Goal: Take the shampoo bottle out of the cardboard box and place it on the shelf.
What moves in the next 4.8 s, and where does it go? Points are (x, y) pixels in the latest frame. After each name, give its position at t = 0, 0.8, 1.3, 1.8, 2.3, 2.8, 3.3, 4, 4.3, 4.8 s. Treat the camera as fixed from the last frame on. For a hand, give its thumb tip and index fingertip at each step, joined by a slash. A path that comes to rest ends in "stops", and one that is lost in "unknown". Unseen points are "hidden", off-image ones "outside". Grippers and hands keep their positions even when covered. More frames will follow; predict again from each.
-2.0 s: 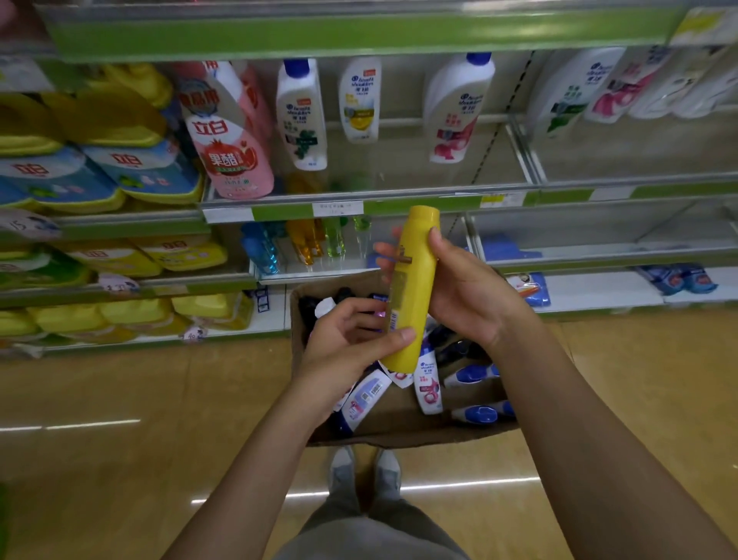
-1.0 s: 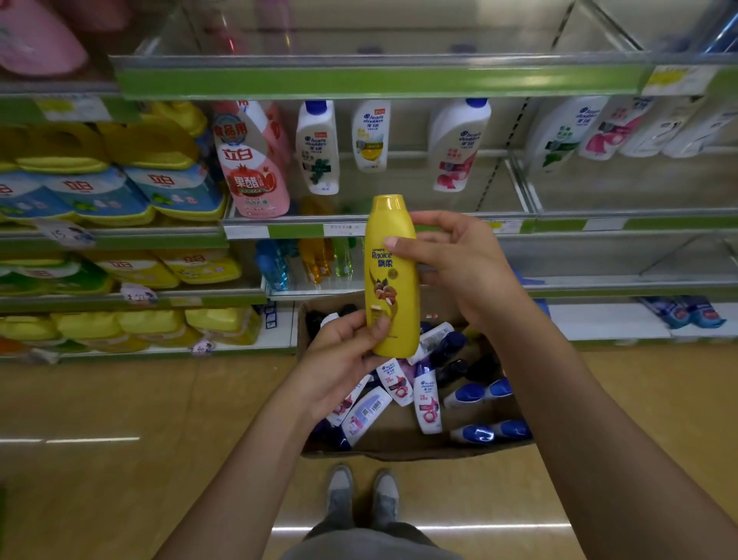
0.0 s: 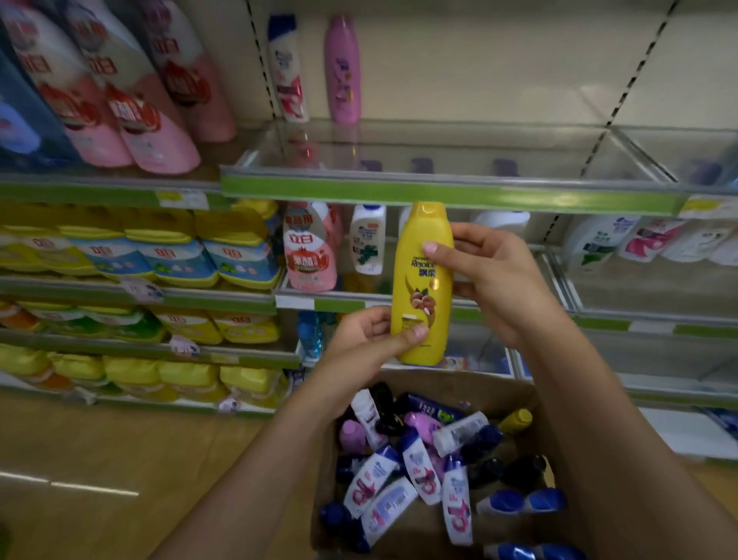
yellow Rejoice shampoo bottle: (422, 284) (391, 99) (388, 96) (395, 82) (402, 72) (402, 67) (403, 66) (400, 65) stops
left hand: (423, 332)/(421, 315) (387, 144)/(384, 123) (387, 141)/(384, 123) (394, 120)/(390, 105) (399, 108)/(396, 95) (397, 104)/(385, 91) (397, 104)/(385, 92) (404, 105)/(390, 96) (398, 99)/(385, 83) (393, 188)/(385, 168)
right hand: (425, 251)/(423, 235) (396, 69)/(397, 55) (387, 75)/(391, 54) (394, 65)/(400, 48) (398, 49)/(409, 37) (401, 52)/(414, 41) (398, 46)/(414, 38) (411, 46)/(431, 44) (414, 68)/(425, 66) (429, 149)/(426, 147)

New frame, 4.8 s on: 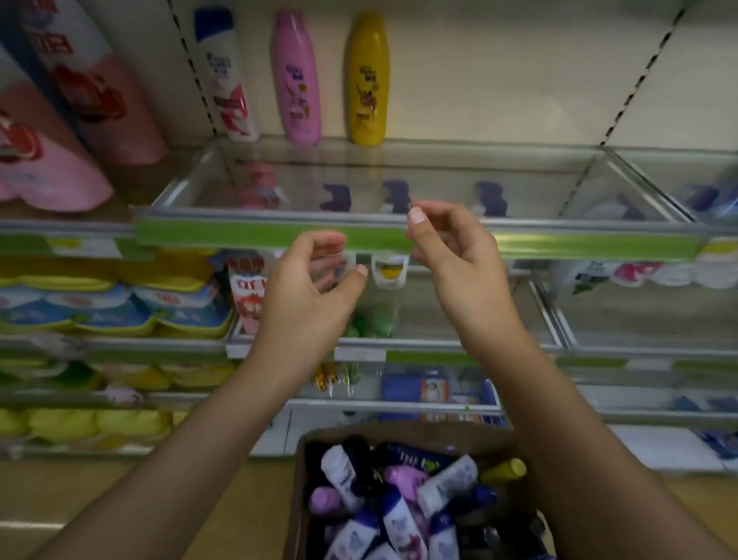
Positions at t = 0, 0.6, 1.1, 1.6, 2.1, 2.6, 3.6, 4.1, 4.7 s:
dark blue Clear shampoo bottle: hidden outside outside outside outside outside (381, 527) (405, 532) (416, 529)
left hand: (364, 261)/(352, 235) (359, 519)/(353, 501) outside outside outside outside outside outside outside
right hand: (411, 211)/(407, 207) (430, 447)/(424, 436) (403, 547)/(400, 545) outside outside outside/(331, 558) (404, 432)/(382, 448) (424, 440)/(395, 430) (457, 442)/(406, 416)

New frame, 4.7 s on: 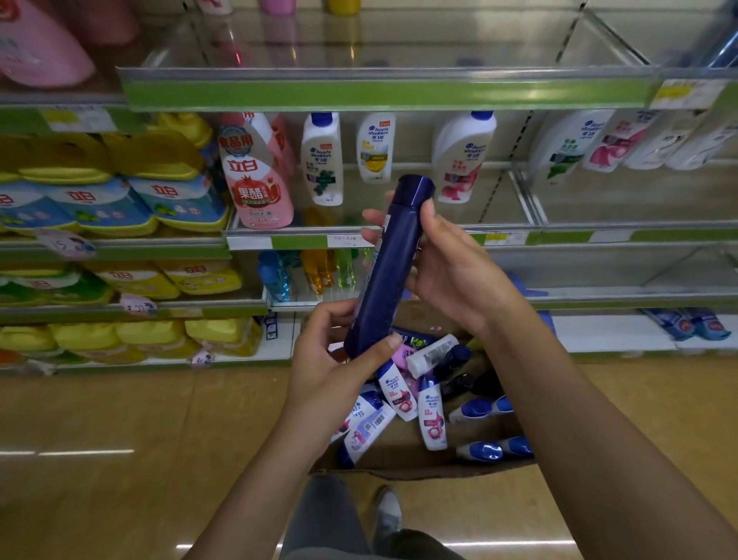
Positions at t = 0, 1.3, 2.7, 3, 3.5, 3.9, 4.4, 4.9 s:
dark blue Clear shampoo bottle: (389, 269) (421, 34) outside outside outside outside outside outside
left hand: (399, 338)/(370, 303) (396, 99)/(400, 73) outside outside outside stops
right hand: (419, 205)/(382, 207) outside outside outside outside outside outside outside

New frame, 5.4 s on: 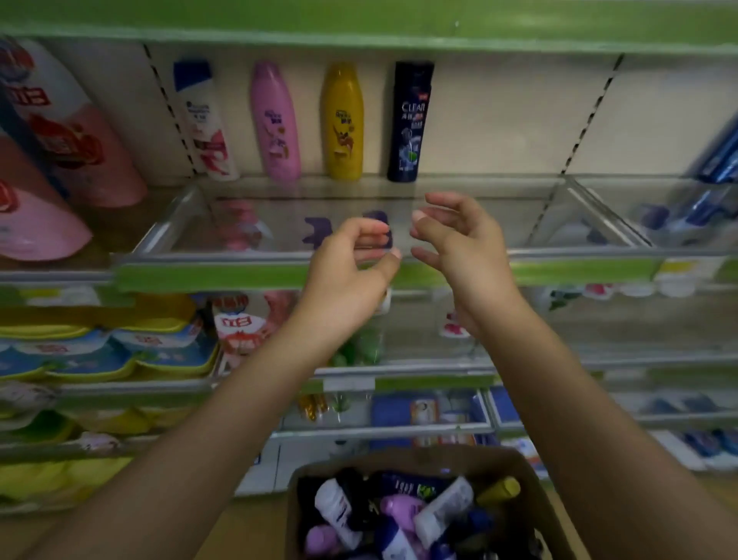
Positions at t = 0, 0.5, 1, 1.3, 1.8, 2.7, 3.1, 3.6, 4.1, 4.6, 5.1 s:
pink Rejoice shampoo bottle: (323, 539) (323, 539) (323, 539) (323, 539) (314, 553) (324, 546) (325, 514) (331, 491) (330, 478) (323, 467) (339, 434)
left hand: (399, 246)/(391, 225) (309, 498)/(311, 476) outside outside outside outside outside outside/(286, 559) outside/(283, 521) outside/(315, 542) outside/(324, 504)
right hand: (417, 215)/(424, 197) (376, 454)/(382, 432) outside/(367, 547) outside/(353, 544) outside/(304, 542) (308, 522)/(308, 518) (311, 478)/(303, 478) (312, 473)/(300, 452) (317, 476)/(308, 423) (290, 461)/(304, 408) (298, 447)/(326, 394)

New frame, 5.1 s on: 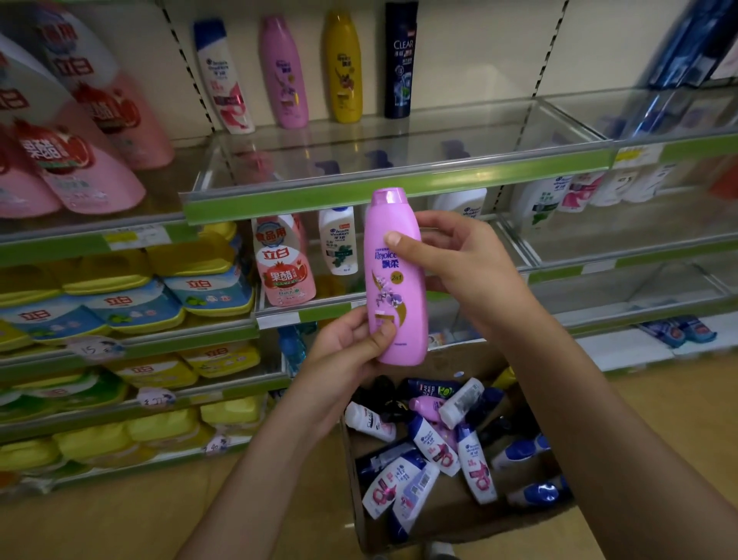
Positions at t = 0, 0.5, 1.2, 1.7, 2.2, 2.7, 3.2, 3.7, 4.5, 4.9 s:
pink Rejoice shampoo bottle: (395, 277) (426, 197) (302, 97) (281, 95) (285, 83) stops
left hand: (397, 331)/(399, 305) (433, 252)/(418, 233) (315, 149)/(306, 132) (295, 140)/(288, 127) (296, 125)/(292, 112) (296, 120)/(292, 107) (295, 116)/(290, 104) (294, 116)/(289, 105) (288, 120)/(265, 104) (309, 124)/(291, 106)
right hand: (390, 242)/(394, 224) (431, 170)/(418, 156) (304, 73)/(301, 60) (278, 78)/(277, 57) (282, 66)/(283, 48) (285, 64)/(286, 49) (283, 62)/(285, 46) (281, 62)/(284, 47) (293, 74)/(302, 63) (319, 89)/(326, 76)

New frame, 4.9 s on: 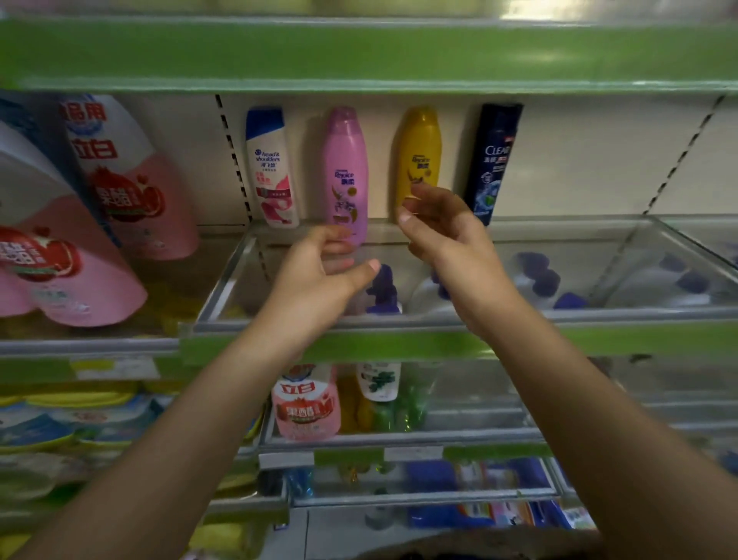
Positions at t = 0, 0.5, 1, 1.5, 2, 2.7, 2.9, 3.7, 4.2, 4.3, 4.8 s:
left hand: (377, 256)/(354, 225) (575, 540)/(539, 487) outside outside outside outside outside outside outside outside outside
right hand: (398, 213)/(407, 191) (616, 447)/(592, 404) outside outside outside outside outside outside outside/(678, 494) outside/(681, 490) outside

